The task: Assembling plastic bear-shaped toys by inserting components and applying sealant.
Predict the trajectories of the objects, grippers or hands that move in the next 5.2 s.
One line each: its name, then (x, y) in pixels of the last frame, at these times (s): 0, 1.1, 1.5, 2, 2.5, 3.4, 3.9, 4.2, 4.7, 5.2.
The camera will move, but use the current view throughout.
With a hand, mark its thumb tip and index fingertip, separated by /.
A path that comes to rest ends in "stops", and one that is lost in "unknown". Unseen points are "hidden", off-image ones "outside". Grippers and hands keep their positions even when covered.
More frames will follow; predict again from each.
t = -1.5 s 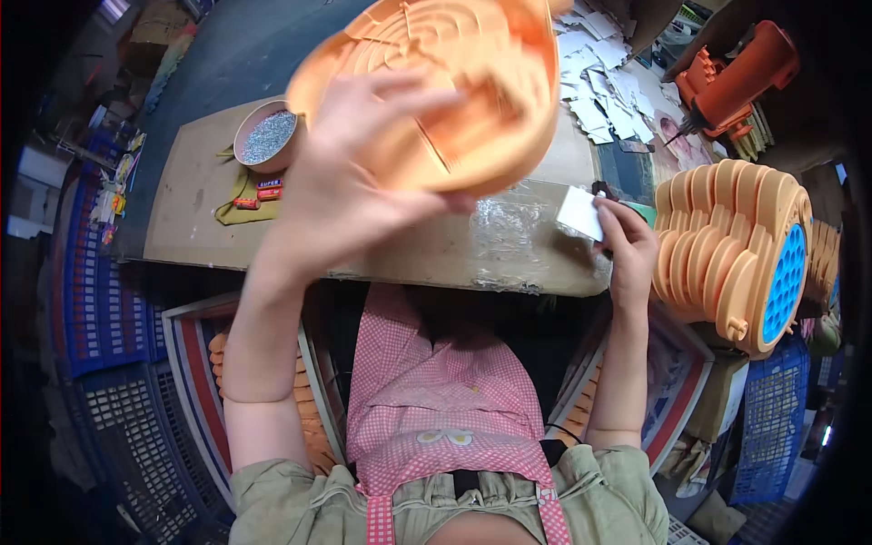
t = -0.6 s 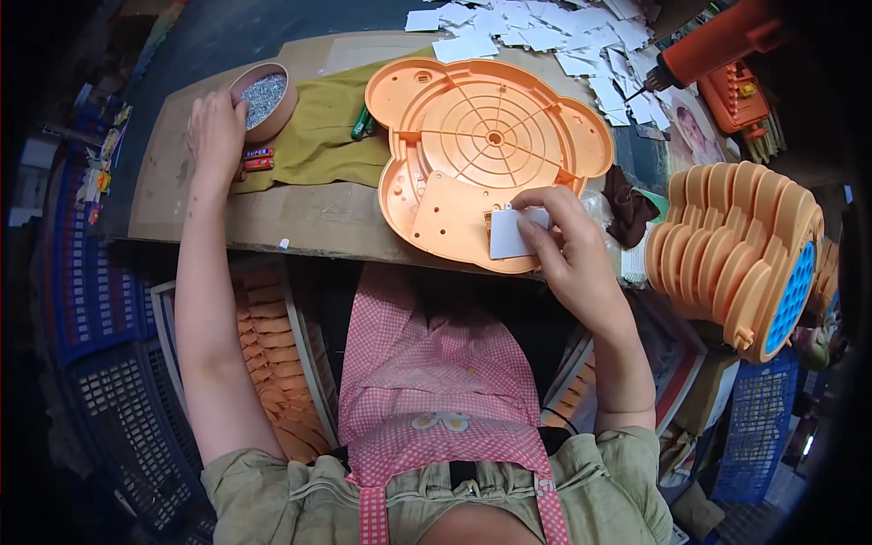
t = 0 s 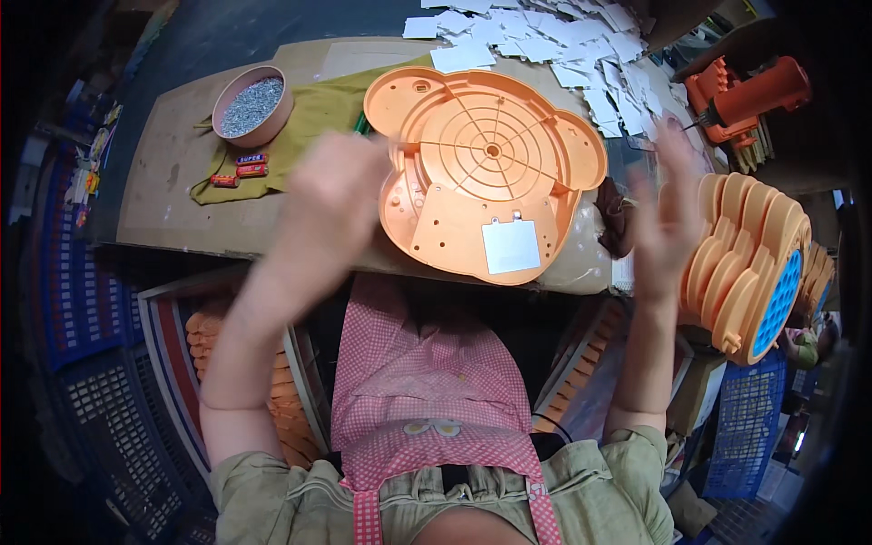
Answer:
orange bear-shaped toy: (484, 172) (484, 172) (484, 172) (477, 167) (473, 169) (487, 172) (487, 169) (492, 169) (571, 144) (791, 307)
red electric screwdriver: (756, 95) (717, 213) (695, 212) (679, 164) (672, 139) (702, 113) (703, 117) (754, 92) stops
stack of orange bear toys: (743, 262) (743, 262) (743, 262) (743, 262) (743, 262) (743, 262) (743, 262) (743, 262) (743, 262) (753, 280)
left hand: (381, 174)/(392, 148) (505, 283)/(514, 271) (499, 281)/(499, 264) (486, 290)/(497, 242) (483, 289)/(491, 244) (495, 287)/(513, 263) (489, 284)/(517, 257) (482, 296)/(517, 263) (529, 360)/(490, 139) (288, 286)/(284, 264)
right hand: (643, 172)/(655, 131) (745, 229)/(684, 149) (759, 270)/(633, 126) (664, 182)/(638, 98) (648, 177)/(601, 83) (646, 157)/(654, 128) (620, 179)/(640, 137) (558, 248)/(581, 202) (611, 229)/(617, 190) (766, 392)/(771, 363)

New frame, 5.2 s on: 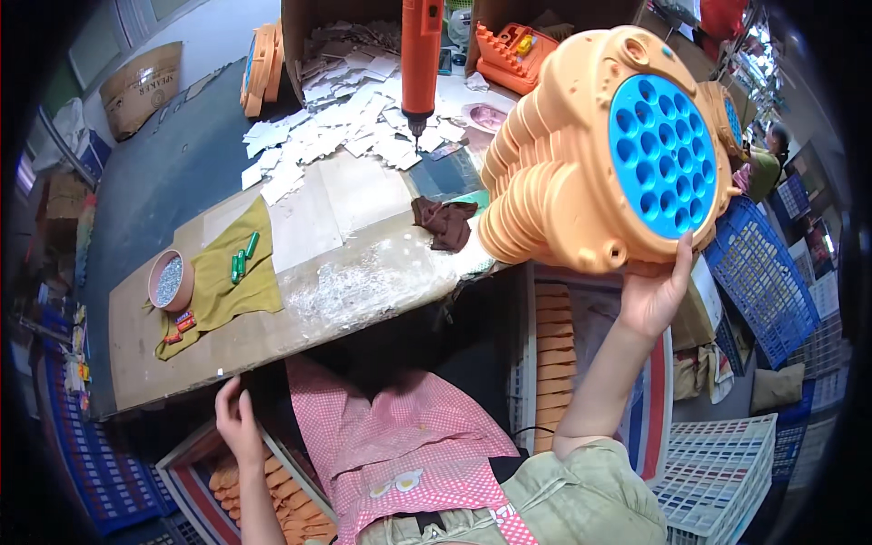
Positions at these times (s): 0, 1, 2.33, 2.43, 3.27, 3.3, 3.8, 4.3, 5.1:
orange bear-shaped toy: hidden hidden outside outside (129, 363) (134, 339) (297, 256) (290, 256) (298, 256)
green batteries: (243, 260) (243, 260) (243, 260) (243, 260) (245, 270) (249, 265) (375, 271) (322, 294) (324, 295)
left hand: (244, 395)/(236, 381) (293, 492)/(263, 489) outside outside (204, 413)/(157, 389) (208, 397)/(165, 364) (345, 326)/(338, 267) (307, 320)/(301, 309) (332, 334)/(309, 292)
right hand: (689, 239)/(680, 214) (623, 143)/(631, 104) (308, 260)/(286, 247) (275, 246)/(254, 238) (264, 259)/(252, 256) (269, 256)/(256, 253) (381, 280)/(375, 274) (358, 288)/(332, 278) (361, 305)/(342, 287)

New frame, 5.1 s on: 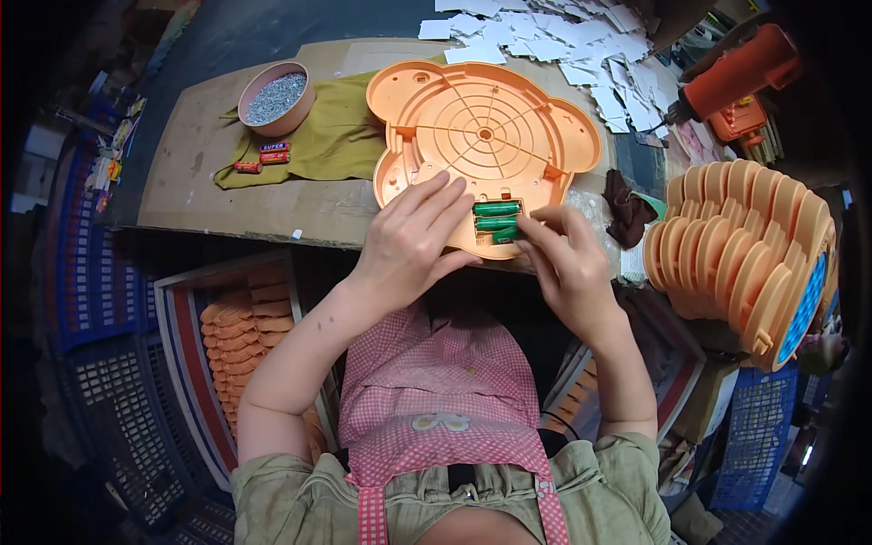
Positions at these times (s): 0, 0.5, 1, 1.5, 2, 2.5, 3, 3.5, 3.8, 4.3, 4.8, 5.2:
orange bear-shaped toy: (480, 154) (480, 148) (483, 175) (489, 194) (484, 194) (478, 195) (477, 192) (481, 193) (494, 190) (469, 144) (438, 126) (429, 100)
left hand: (468, 260)/(472, 202) (471, 249)/(504, 186) (343, 118)/(378, 112) (451, 220)/(408, 115) (446, 120)/(430, 100) (406, 52)/(402, 61) (415, 110)/(425, 114) (396, 106)/(412, 104) (423, 198)/(384, 144) (310, 143)/(289, 112) (281, 89)/(332, 75) (443, 230)/(490, 150)
right hand: (524, 251)/(520, 223) (534, 228)/(538, 181) (574, 198)/(584, 172) (560, 207)/(580, 180) (565, 207)/(582, 179) (564, 209)/(580, 180) (570, 205)/(579, 180) (571, 205)/(582, 184) (587, 197)/(593, 172) (556, 143)/(548, 133) (581, 142)/(550, 127) (578, 87)/(585, 88)

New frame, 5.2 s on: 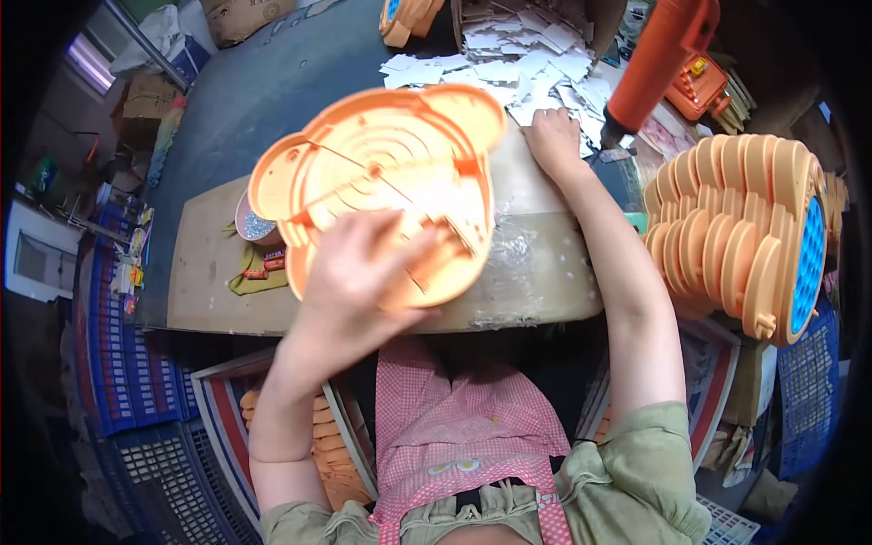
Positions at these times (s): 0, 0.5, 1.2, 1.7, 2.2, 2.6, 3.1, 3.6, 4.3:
orange bear-shaped toy: (381, 195) (454, 230) stops
white battery cover: hidden (533, 108) (489, 285) (490, 290) (504, 287) (487, 290) stops
red electric screwdriver: (657, 61) (657, 61) (657, 61) (657, 61) (657, 61) (656, 148) (629, 236) (559, 219) (581, 166)
left hand: (416, 309)/(432, 234) (430, 290)/(423, 245) (256, 205)/(250, 203) (315, 232)/(310, 227) (489, 307)/(489, 297) (467, 357)/(462, 342) (492, 346)/(495, 333) (472, 323)/(466, 310) (481, 348)/(470, 292)
right hand: (530, 124)/(538, 122) (545, 105)/(543, 99) (514, 269)/(504, 252) (504, 279)/(491, 270) (691, 92)/(700, 69) (659, 123)/(649, 101) (682, 270)/(581, 177) (616, 251)/(525, 154) (607, 186)/(551, 120)

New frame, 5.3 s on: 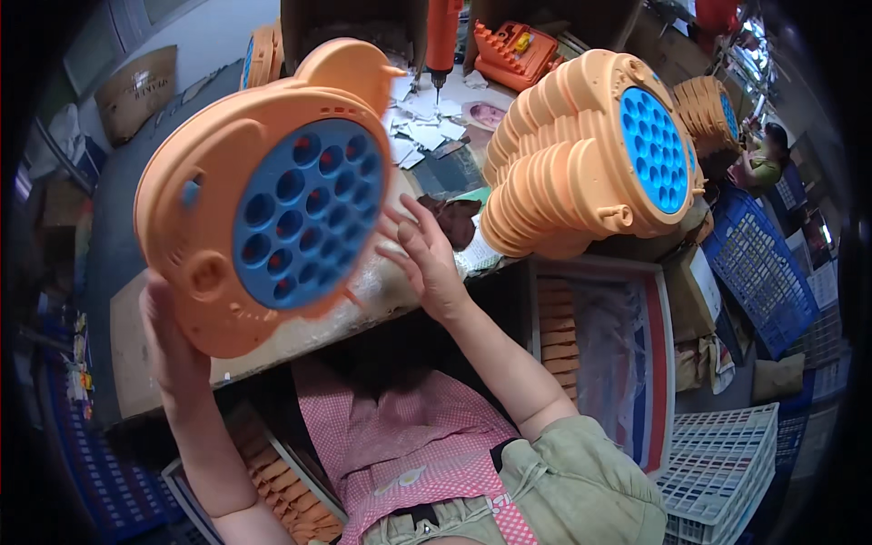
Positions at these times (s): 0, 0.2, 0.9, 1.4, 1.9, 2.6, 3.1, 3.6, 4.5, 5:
orange bear-shaped toy: (272, 204) (381, 162) (664, 145) (635, 141) (661, 140) (654, 110) (658, 105) (627, 109) (591, 107) (493, 54)
stack of orange bear toys: (583, 161) (583, 161) (592, 143) (586, 157) (592, 177) (603, 143) (615, 131) (594, 141) (532, 148) (518, 137)
dark brown cloth: (455, 221) (455, 221) (455, 221) (455, 221) (455, 221) hidden hidden hidden (585, 232) (534, 278)
left hand: (143, 278)/(179, 233) (145, 171)/(221, 146) (568, 177)/(583, 136) (629, 89)/(592, 45) (692, 129)/(689, 73) (671, 133)/(677, 106) (663, 98)/(663, 74) (584, 123)/(587, 84) (633, 100)/(655, 87) (575, 78)/(574, 50)
right hand: (402, 225)/(398, 200) (548, 210)/(541, 173) (701, 224)/(690, 198) (662, 217)/(654, 218) (680, 212)/(668, 197) (623, 255)/(640, 230) (423, 248)/(426, 203) (500, 240)/(495, 226) (601, 228)/(597, 221) (550, 266)/(539, 260)

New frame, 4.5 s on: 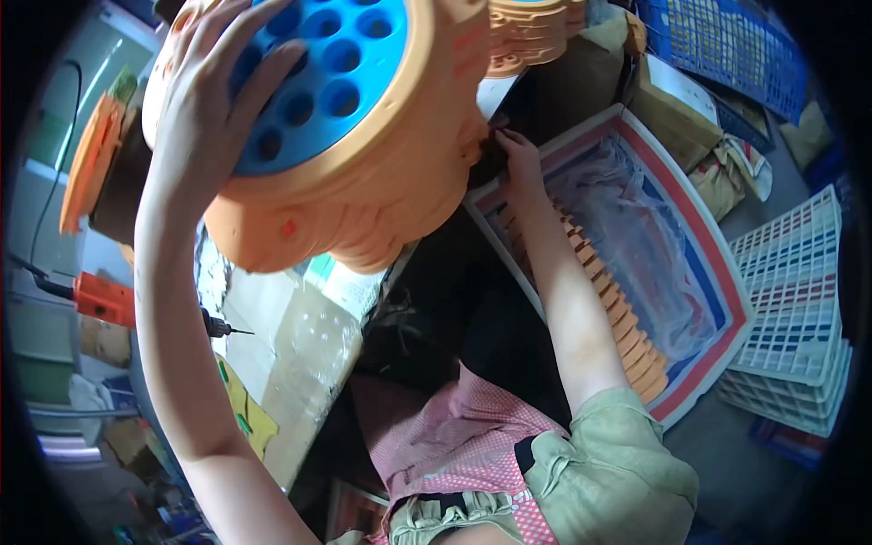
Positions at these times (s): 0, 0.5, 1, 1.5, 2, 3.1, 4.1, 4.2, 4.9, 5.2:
orange bear-shaped toy: (307, 75) (188, 160) (186, 172) (150, 205) (122, 223) (274, 111) (611, 17) (653, 47) (641, 169) (623, 170)
stack of orange bear toys: (347, 136) (312, 161) (310, 167) (281, 199) (265, 213) (380, 137) (550, 117) (575, 124) (658, 222) (646, 218)
dark brown cloth: (488, 153) (455, 262) (466, 95) (455, 198) (454, 226) (539, 161) hidden hidden hidden hidden
left hand: (270, 52)/outside (184, 151)/(174, 114) (178, 177)/(158, 115) (138, 242)/(130, 197) (126, 240)/(118, 191) (254, 78)/(245, 6) (554, 189)/(639, 45) (589, 205)/(674, 74) (651, 224)/(643, 178) (631, 202)/(617, 174)
right hand: (501, 135)/(493, 129) (456, 234)/(442, 236) (394, 172)/(378, 141) (428, 253)/(414, 244) (433, 261)/(431, 241) (519, 131)/(503, 136) (542, 222)/(531, 191) (560, 232)/(550, 199) (670, 291)/(677, 286) (660, 266)/(666, 265)

